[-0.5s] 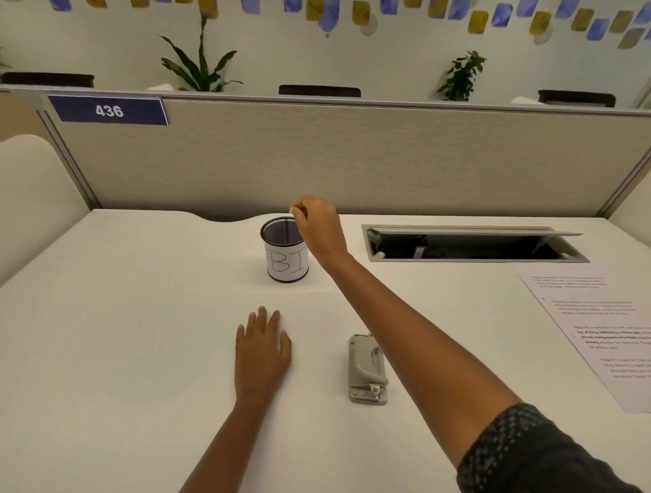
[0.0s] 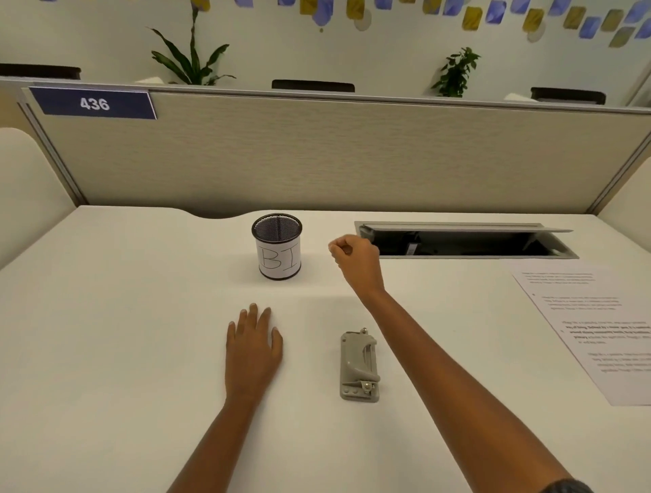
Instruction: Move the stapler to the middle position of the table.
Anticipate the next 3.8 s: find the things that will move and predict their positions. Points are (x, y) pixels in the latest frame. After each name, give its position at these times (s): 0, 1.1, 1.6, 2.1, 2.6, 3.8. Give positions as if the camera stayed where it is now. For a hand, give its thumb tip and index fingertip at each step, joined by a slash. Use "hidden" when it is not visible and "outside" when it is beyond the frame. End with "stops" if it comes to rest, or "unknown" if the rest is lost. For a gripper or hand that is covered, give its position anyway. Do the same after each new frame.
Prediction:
right hand: (335, 245)/(333, 248) (462, 327)/(463, 338) (466, 322)/(462, 326) (465, 326)/(465, 334) (383, 287)/(387, 294) (304, 229)/(296, 232)

